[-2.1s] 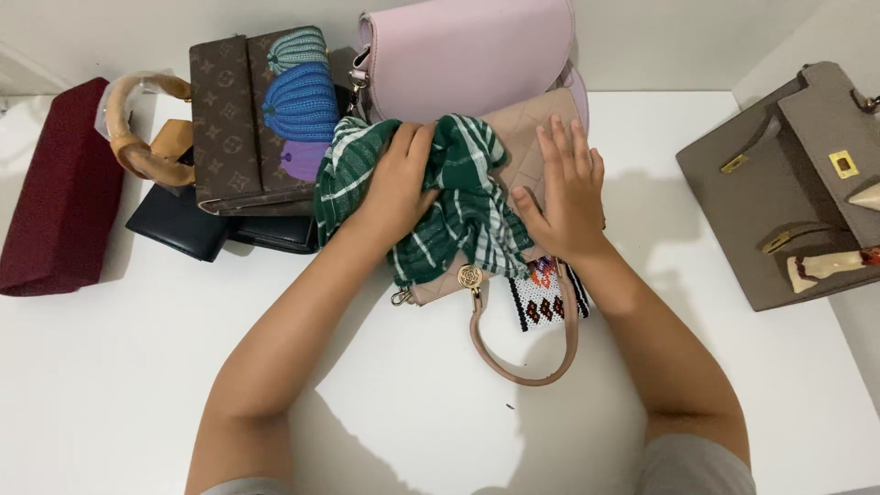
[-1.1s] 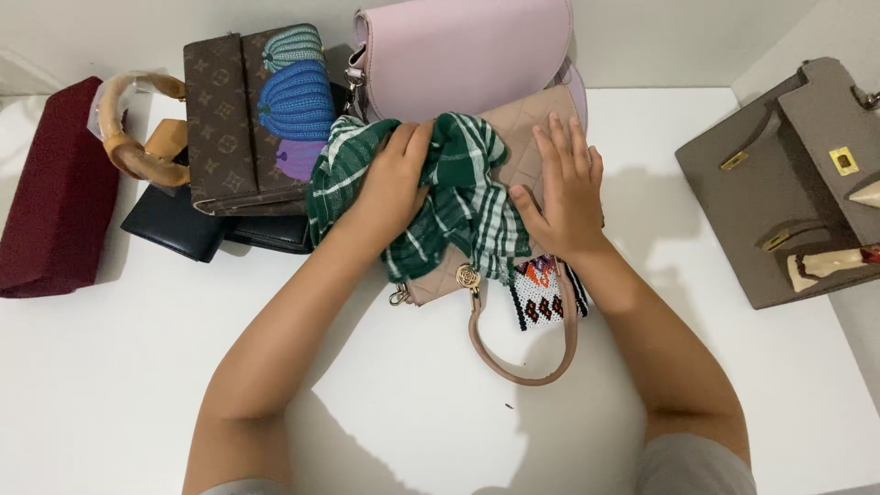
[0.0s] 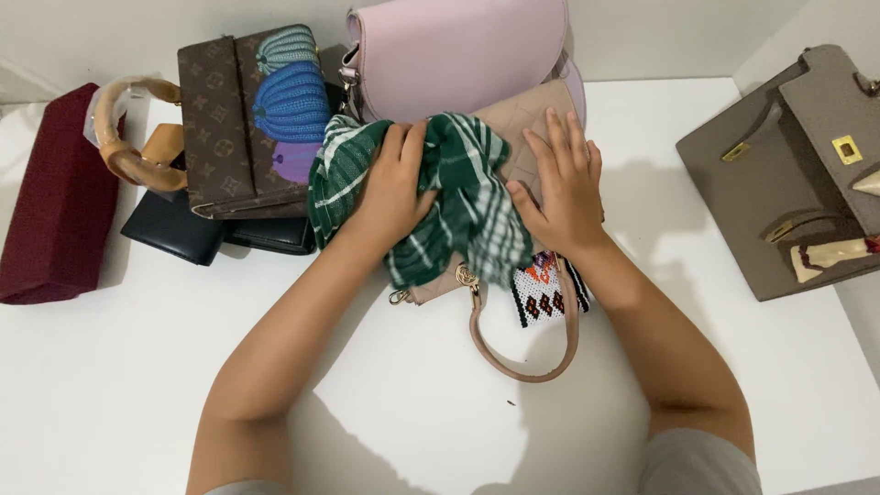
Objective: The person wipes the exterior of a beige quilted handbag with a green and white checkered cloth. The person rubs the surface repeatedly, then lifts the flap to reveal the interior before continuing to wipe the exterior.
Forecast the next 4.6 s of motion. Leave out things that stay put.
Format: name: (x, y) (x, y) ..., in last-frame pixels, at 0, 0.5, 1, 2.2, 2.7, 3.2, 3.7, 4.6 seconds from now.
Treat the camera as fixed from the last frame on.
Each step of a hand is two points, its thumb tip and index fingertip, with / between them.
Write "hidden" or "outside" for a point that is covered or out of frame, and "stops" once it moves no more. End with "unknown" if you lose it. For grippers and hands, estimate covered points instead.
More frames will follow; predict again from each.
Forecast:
green and white checkered cloth: (426, 193) (427, 196) (425, 197) (423, 200) (426, 211) (425, 203) (420, 204) (417, 208)
left hand: (433, 184)/(425, 121) (430, 188)/(424, 123) (425, 190)/(423, 124) (422, 194)/(431, 120) (440, 226)/(435, 122) (418, 197)/(432, 122) (412, 192)/(434, 122) (406, 197)/(434, 124)

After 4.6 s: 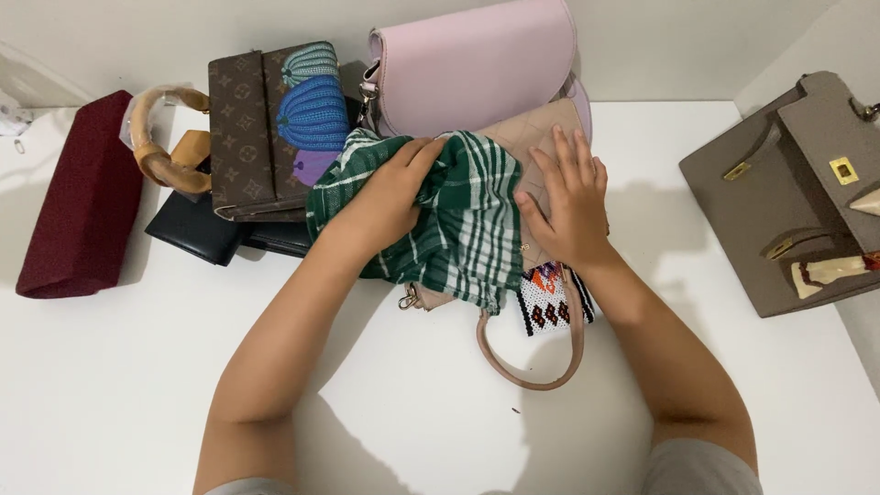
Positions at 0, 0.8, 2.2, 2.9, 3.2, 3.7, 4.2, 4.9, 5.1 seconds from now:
green and white checkered cloth: (426, 214) (435, 208) (466, 231) (497, 220) (538, 193) (543, 186) (546, 188) (529, 198) (500, 227)
left hand: (416, 204)/(446, 134) (441, 201)/(479, 154) (488, 309)/(489, 190) (462, 234)/(438, 136) (469, 241)/(453, 150) (474, 236)/(455, 148) (478, 230)/(450, 140) stops
right hand: (517, 193)/(529, 152) (521, 193)/(534, 149) (456, 295)/(443, 247) (463, 263)/(489, 239) (496, 214)/(515, 189) (505, 206)/(535, 197) (511, 199)/(543, 189) (482, 228)/(511, 210) (464, 273)/(485, 251)

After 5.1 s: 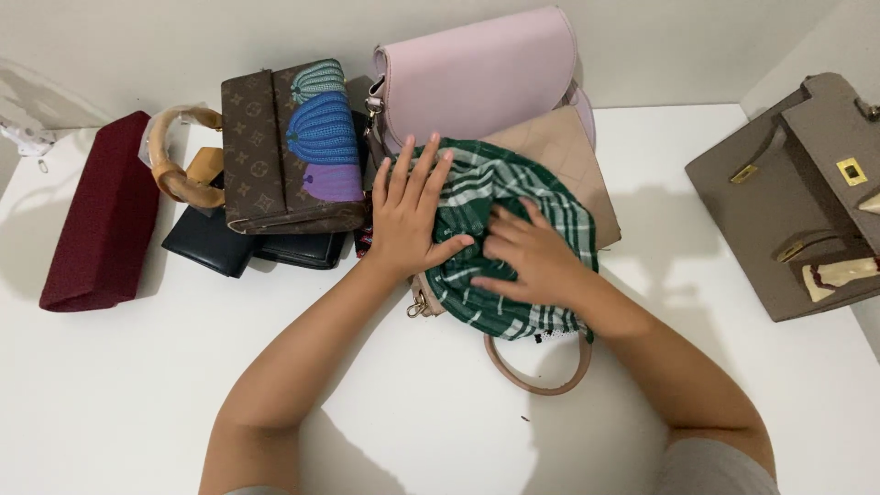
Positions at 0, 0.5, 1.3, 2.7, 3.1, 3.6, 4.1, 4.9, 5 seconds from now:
green and white checkered cloth: (506, 238) (510, 235) (526, 222) (545, 181) (497, 182) (511, 181) (491, 205) (541, 206) (538, 214)
right hand: (471, 284)/(492, 261) (473, 282)/(493, 259) (491, 244)/(520, 225) (518, 171)/(535, 139) (454, 183)/(460, 142) (474, 172)/(484, 132) (446, 220)/(445, 164) (510, 216)/(539, 171) (489, 251)/(501, 198)

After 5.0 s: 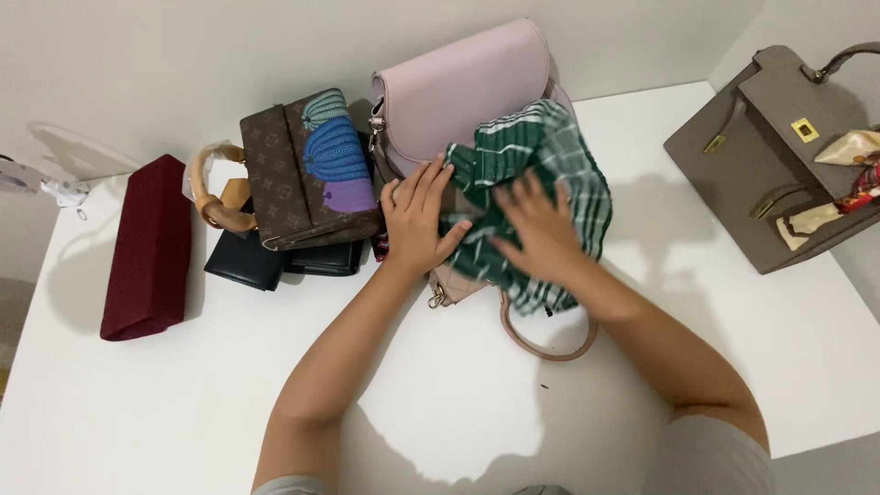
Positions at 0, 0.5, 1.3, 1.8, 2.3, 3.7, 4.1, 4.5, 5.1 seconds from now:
green and white checkered cloth: (529, 203) (537, 206) (541, 205) (530, 209) (531, 205) (523, 221) (524, 220) (533, 207) (528, 217)
right hand: (490, 241)/(495, 193) (509, 233)/(510, 181) (516, 225)/(520, 180) (509, 243)/(496, 197) (511, 244)/(494, 200) (495, 273)/(472, 237) (499, 262)/(481, 216) (511, 239)/(505, 187) (497, 267)/(477, 219)

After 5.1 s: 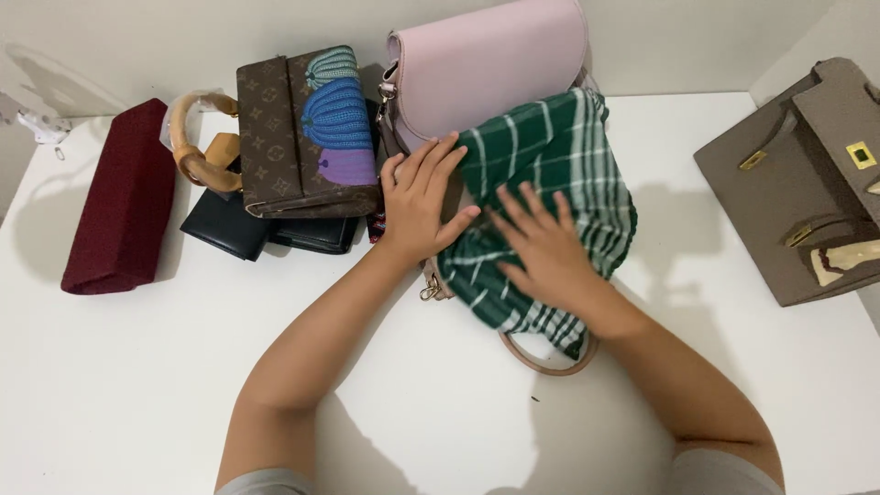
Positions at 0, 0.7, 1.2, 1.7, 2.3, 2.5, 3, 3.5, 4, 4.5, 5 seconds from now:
green and white checkered cloth: (540, 217) (507, 203) (468, 179) (468, 172) (470, 174) (479, 196) (488, 201) (480, 183) (477, 180) (472, 177) (475, 186)
left hand: (484, 210)/(466, 150) (517, 290)/(521, 194) (461, 177)/(477, 156) (450, 209)/(469, 136) (453, 211)/(476, 135) (457, 241)/(489, 198) (466, 254)/(506, 194) (465, 225)/(485, 153) (455, 227)/(486, 158) (454, 217)/(473, 146) (451, 234)/(486, 160)
right hand: (501, 267)/(485, 213) (519, 239)/(538, 198) (560, 221)/(569, 161) (558, 232)/(560, 158) (534, 201)/(546, 158) (555, 191)/(561, 157) (559, 197)/(596, 143) (558, 202)/(592, 142) (558, 209)/(588, 146) stops

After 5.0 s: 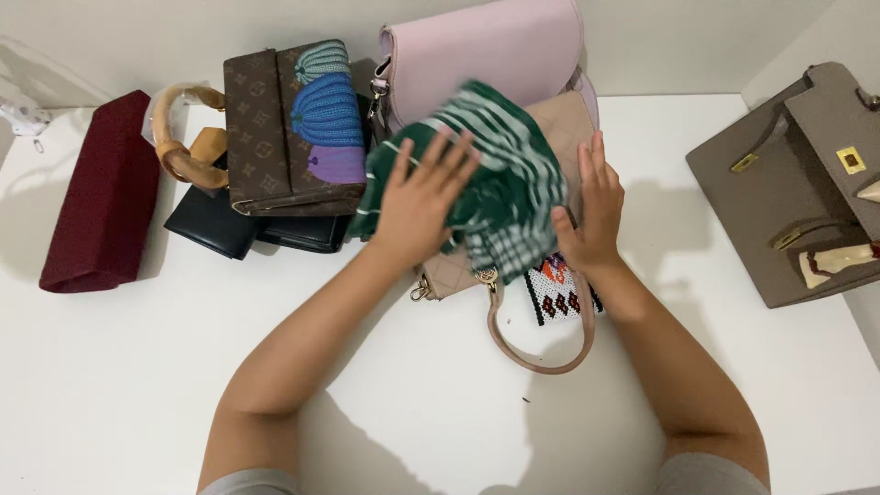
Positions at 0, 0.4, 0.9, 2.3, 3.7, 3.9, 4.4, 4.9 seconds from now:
green and white checkered cloth: (467, 182) (481, 198) (489, 214) (473, 194) (483, 207) (475, 189) (480, 193) (469, 181)
left hand: (443, 230)/(478, 155) (472, 277)/(521, 227) (497, 301)/(531, 259) (458, 249)/(489, 167) (473, 281)/(511, 246) (456, 237)/(481, 179) (462, 249)/(484, 187) (454, 240)/(474, 179)
right hand: (553, 208)/(582, 144) (557, 211)/(583, 143) (562, 216)/(583, 146) (569, 213)/(578, 148) stops

